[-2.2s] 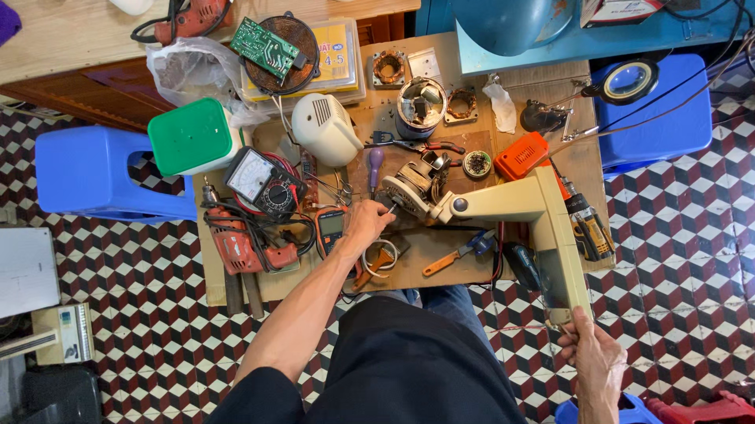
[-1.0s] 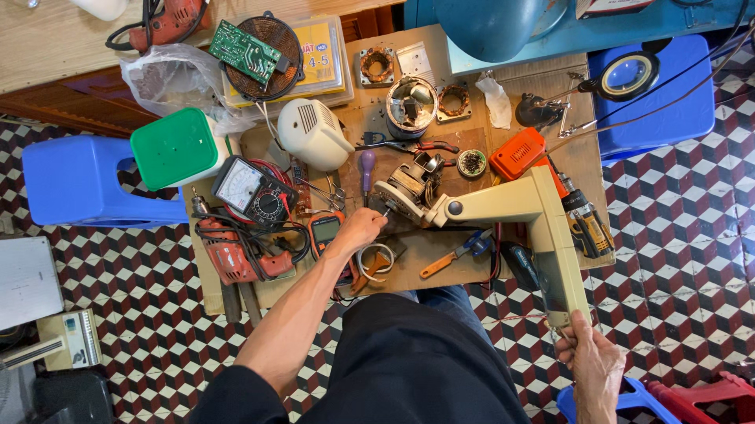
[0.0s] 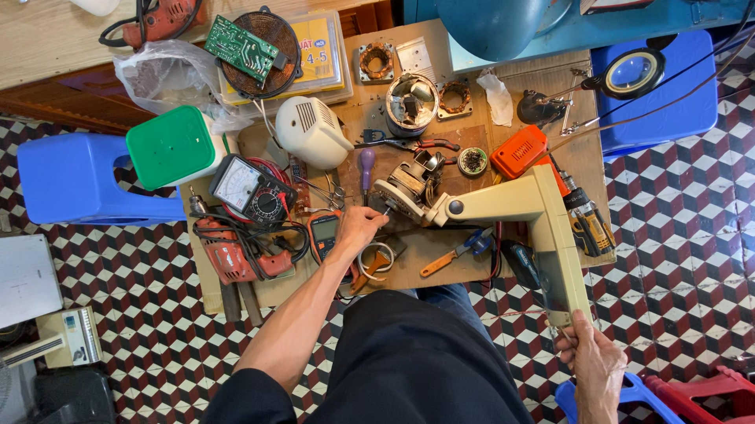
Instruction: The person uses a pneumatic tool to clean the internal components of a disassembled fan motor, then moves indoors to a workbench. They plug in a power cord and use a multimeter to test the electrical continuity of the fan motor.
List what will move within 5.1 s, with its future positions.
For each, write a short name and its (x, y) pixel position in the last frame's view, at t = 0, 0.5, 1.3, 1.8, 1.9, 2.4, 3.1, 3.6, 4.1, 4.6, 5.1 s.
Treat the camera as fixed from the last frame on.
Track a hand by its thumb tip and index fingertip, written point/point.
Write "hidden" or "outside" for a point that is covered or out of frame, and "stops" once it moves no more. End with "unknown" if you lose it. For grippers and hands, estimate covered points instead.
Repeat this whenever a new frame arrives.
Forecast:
left hand: (386, 219)/(382, 217) (386, 220)/(378, 219) (387, 214)/(382, 222) (393, 211)/(377, 201) (390, 208)/(383, 204) (380, 199)/(384, 205) (390, 206)/(383, 203) (397, 212)/(381, 201) (389, 205)/(388, 203) (389, 214)/(393, 220) (390, 213)/(386, 219)

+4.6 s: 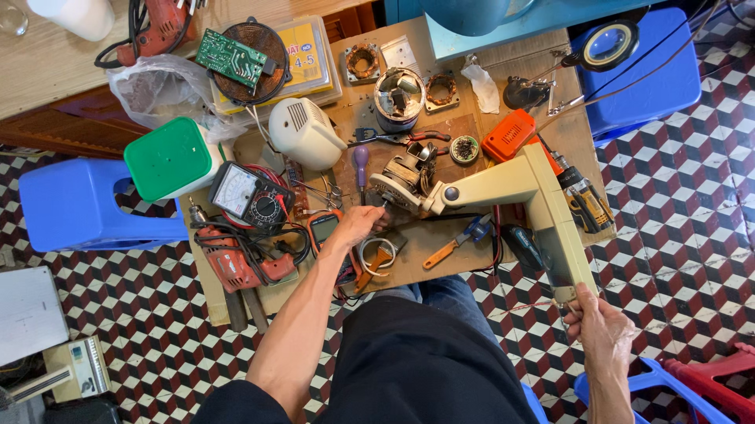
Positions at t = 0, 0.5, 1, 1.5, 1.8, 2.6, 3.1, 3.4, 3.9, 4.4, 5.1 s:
beige fan stand with exposed motor: (499, 185) (497, 182) (497, 180) (518, 184) (523, 186) (520, 173) (498, 179) (495, 178) (526, 176) (502, 177) (523, 178)
left hand: (383, 209)/(387, 215) (383, 207)/(381, 214) (382, 198)/(375, 207) (575, 269)/(540, 245) (616, 278)/(541, 244) (613, 253)/(544, 236) (557, 215)/(522, 209) (549, 214)/(520, 209) (586, 193)/(534, 205) (462, 170)/(440, 203) (477, 175)/(477, 172)
right hand: (582, 289)/(571, 304) (580, 285)/(567, 300) (581, 310)/(575, 310) (610, 338)/(597, 329) (660, 316)/(649, 297) (591, 235)/(572, 189) (612, 190)/(592, 172) (612, 187)/(588, 174) (591, 187)/(569, 184) (536, 195)/(529, 175) (568, 206)/(600, 153)

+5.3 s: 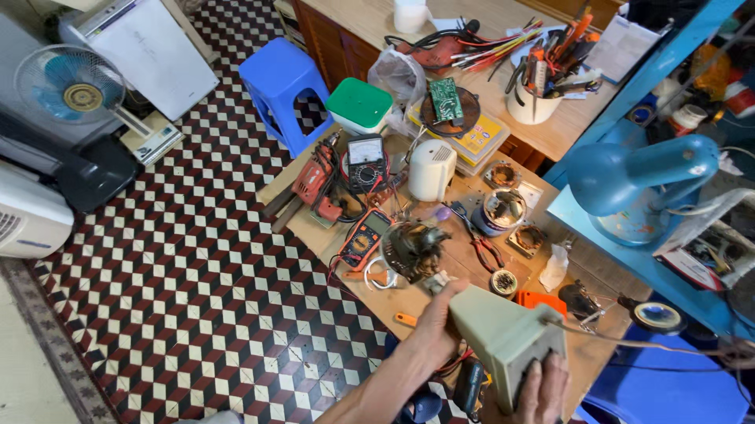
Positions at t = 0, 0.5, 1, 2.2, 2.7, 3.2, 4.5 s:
beige fan stand with exposed motor: (486, 324) (420, 294) (451, 295) (512, 340) (519, 341) (513, 349) (412, 323)
brown power cord with plug: (696, 353) (696, 353) (719, 345) outside outside outside (575, 339)
left hand: (459, 276)/(467, 285) (418, 250)/(429, 259) (447, 252)/(459, 265) (504, 297)/(513, 300) (512, 295)/(521, 304) (506, 303)/(511, 313) (405, 272)/(419, 273)
right hand: (487, 373)/(534, 360) (516, 351)/(516, 336) (636, 385)/(613, 355) outside outside outside (568, 290)/(563, 282)

